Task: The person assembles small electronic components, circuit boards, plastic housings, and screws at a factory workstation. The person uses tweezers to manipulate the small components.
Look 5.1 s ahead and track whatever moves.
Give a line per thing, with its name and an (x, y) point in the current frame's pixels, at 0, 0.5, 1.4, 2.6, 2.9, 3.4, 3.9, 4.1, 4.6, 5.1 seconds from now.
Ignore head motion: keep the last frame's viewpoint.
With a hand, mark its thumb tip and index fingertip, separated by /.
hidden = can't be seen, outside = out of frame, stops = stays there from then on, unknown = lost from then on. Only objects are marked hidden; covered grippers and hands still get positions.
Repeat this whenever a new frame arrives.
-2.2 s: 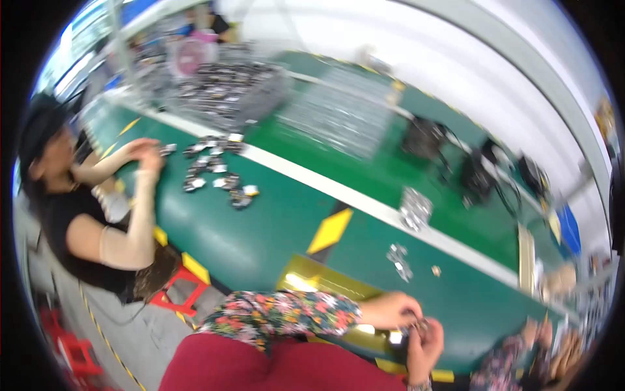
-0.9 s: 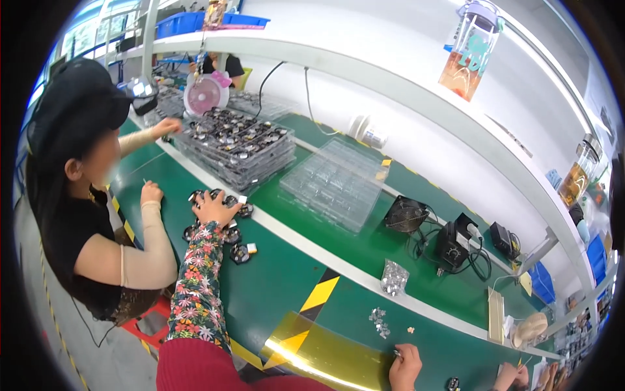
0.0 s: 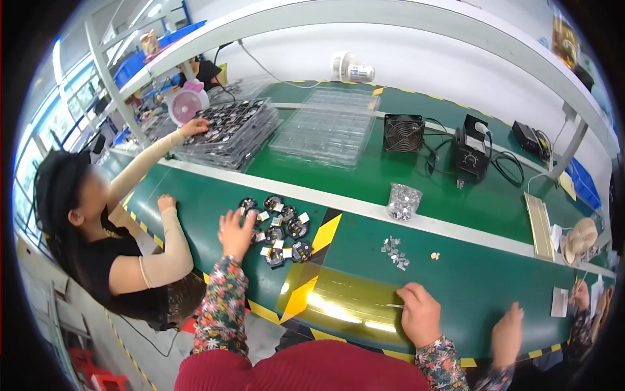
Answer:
metal tweezers: (395, 306) (381, 312) (388, 315) (407, 284) (404, 283) (409, 286) (400, 280) (398, 283) (395, 281) (393, 283)
round black circuit module with battery: hidden hidden (387, 265) (395, 283) (395, 285) (400, 287) (392, 281) stops
pile of round black circuit modules: (276, 231) (299, 228) (294, 227) stops
left hand: (257, 217)/(244, 211) (308, 235)/(307, 217) (396, 275)/(401, 252) (395, 280)/(407, 269) (398, 282)/(408, 270) (399, 281)/(409, 271) (391, 280)/(400, 269) (390, 281)/(400, 268) stops
right hand: (415, 302)/(407, 295) (399, 310)/(390, 294) (411, 312)/(404, 298) (407, 280)/(411, 276) (407, 282)/(410, 276) (412, 282)/(410, 276) (403, 283)/(407, 275) stops

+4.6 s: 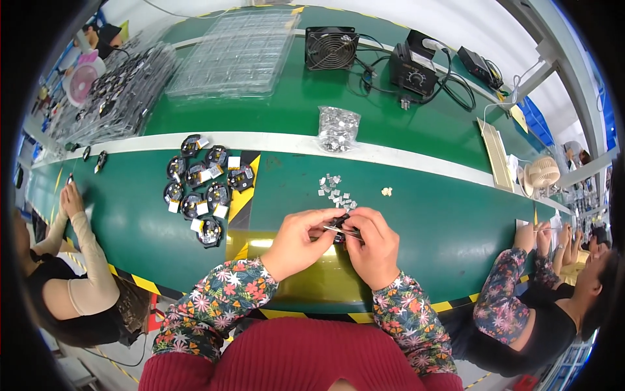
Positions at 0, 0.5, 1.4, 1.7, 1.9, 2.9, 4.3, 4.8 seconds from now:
metal tweezers: (343, 231) (341, 234) (336, 244) (333, 248) (337, 235) (335, 246) (338, 244) (429, 212)
round black circuit module with battery: (339, 228) (341, 228) (329, 244) (331, 248) (326, 240) (329, 239) (336, 244) (332, 245)
left hand: (337, 232)/(348, 211) (335, 235)/(350, 212) (341, 225)/(344, 222) (346, 224)/(341, 229) (335, 217)/(334, 224) (338, 221)/(339, 224) (343, 228)/(347, 228) (338, 238)/(344, 232)
right hand: (356, 230)/(356, 222) (356, 232)/(357, 224) (351, 241)/(346, 232) (352, 243)/(347, 235) (345, 234)/(343, 228) (349, 240)/(348, 234) (350, 240)/(349, 233) (426, 207)/(412, 210)

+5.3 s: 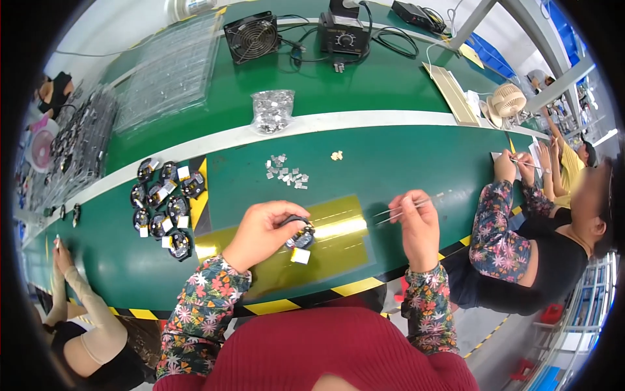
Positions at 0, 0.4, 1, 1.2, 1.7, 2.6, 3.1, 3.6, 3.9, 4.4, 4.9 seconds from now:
metal tweezers: (402, 209) (308, 179) (315, 196) (309, 202) (305, 208) (293, 220) (314, 182) (411, 191) (398, 247) (392, 266) (390, 265)
round black circuit module with battery: (299, 234) (298, 228) (295, 221) (292, 221) (291, 223) (293, 218) (303, 221) (296, 228) (325, 255) (335, 257) (335, 258)
left hand: (305, 226)/(311, 218) (304, 222)/(311, 210) (297, 214)/(299, 205) (296, 213)/(297, 206) (294, 214)/(298, 203) (294, 219)/(298, 202) (299, 218)/(306, 200) (301, 218)/(305, 209) (333, 248)/(339, 242) (346, 254)/(350, 247) (347, 256)/(350, 249)
right hand: (411, 197)/(407, 199) (316, 190)/(320, 182) (310, 201)/(312, 194) (304, 206)/(308, 199) (305, 209)/(307, 202) (308, 208)/(305, 208) (308, 208)/(312, 196) (411, 181)/(400, 190) (396, 251)/(400, 242) (384, 260)/(391, 254) (380, 260)/(388, 251)

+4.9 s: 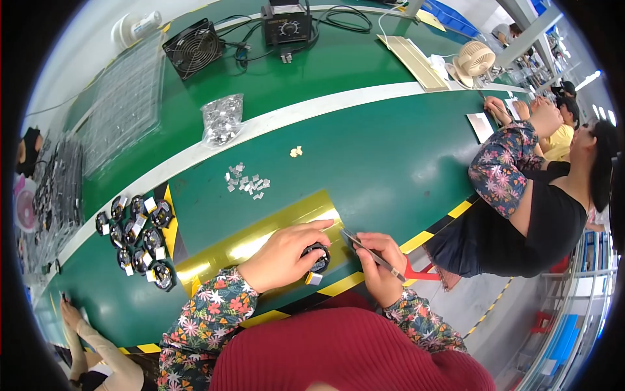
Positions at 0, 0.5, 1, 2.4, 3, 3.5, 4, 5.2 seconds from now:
metal tweezers: (374, 255) (389, 226) (374, 217) (372, 225) (398, 265) (328, 251) (321, 243) (434, 164)
round black circuit module with battery: (314, 258) (320, 255) (315, 244) (316, 245) (304, 238) (305, 238) (305, 237) (429, 175)
left hand: (326, 255)/(328, 246) (329, 251)/(332, 243) (318, 239)/(329, 227) (323, 234)/(330, 227) (315, 228)/(321, 221) (314, 229)/(327, 220) (313, 226)/(324, 219) (179, 184)/(183, 173)
right hand: (363, 251)/(369, 241) (386, 219)/(385, 213) (374, 213)/(375, 209) (367, 224)/(369, 218) (387, 262)/(385, 252) (327, 244)/(319, 234) (328, 238)/(320, 229) (435, 171)/(439, 167)

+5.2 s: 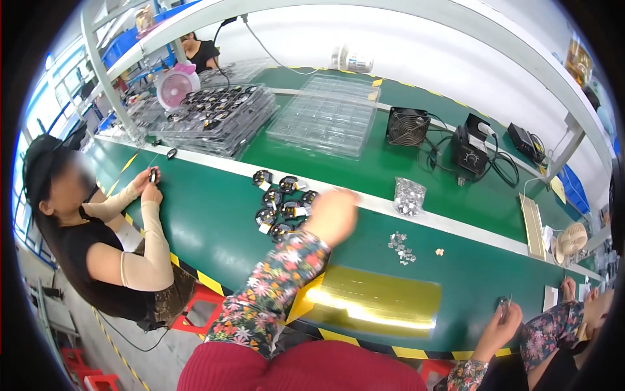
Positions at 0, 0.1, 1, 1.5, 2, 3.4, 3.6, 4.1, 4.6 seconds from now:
metal tweezers: (509, 304) (503, 298) (408, 289) (404, 288) (404, 288) (437, 268) (416, 259) (422, 258) (429, 255)
round black circuit module with battery: hidden hidden (399, 266) (398, 279) (400, 280) (391, 286) (388, 292) (390, 282) (389, 282)
left hand: (350, 210)/(356, 204) (314, 192)/(318, 186) (396, 261)/(400, 252) (397, 274)/(403, 265) (398, 274)/(405, 267) (400, 282)/(404, 278) (396, 290)/(402, 285) (398, 278)/(405, 273) (396, 278)/(404, 272)
right hand: (507, 309)/(511, 308) (503, 300)/(506, 300) (405, 279)/(415, 266) (408, 276)/(412, 271) (409, 278)/(413, 272) (427, 265)/(430, 262) (421, 261)/(422, 255) (418, 260)/(424, 259) (426, 257)/(430, 257)

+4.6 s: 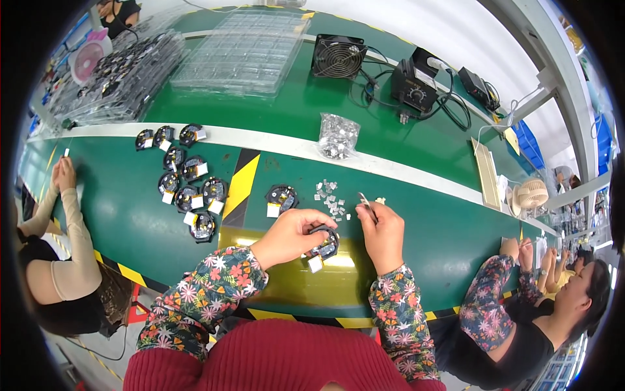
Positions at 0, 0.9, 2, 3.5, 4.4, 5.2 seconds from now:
metal tweezers: (368, 207) (366, 211) (345, 232) (382, 203) (437, 244) (402, 298)
round black circuit module with battery: (322, 242) (323, 239) (322, 242) (327, 246) (323, 248) (349, 271)
left hand: (330, 237)/(339, 229) (330, 233)/(335, 224) (330, 235)/(331, 229) (334, 239)/(341, 229) (332, 244)/(340, 235) (358, 266)/(365, 263)
right hand: (365, 209)/(369, 209) (368, 215)/(369, 209) (338, 235)/(344, 231) (376, 208)/(364, 218) (451, 242)/(432, 244) (399, 294)/(396, 285)

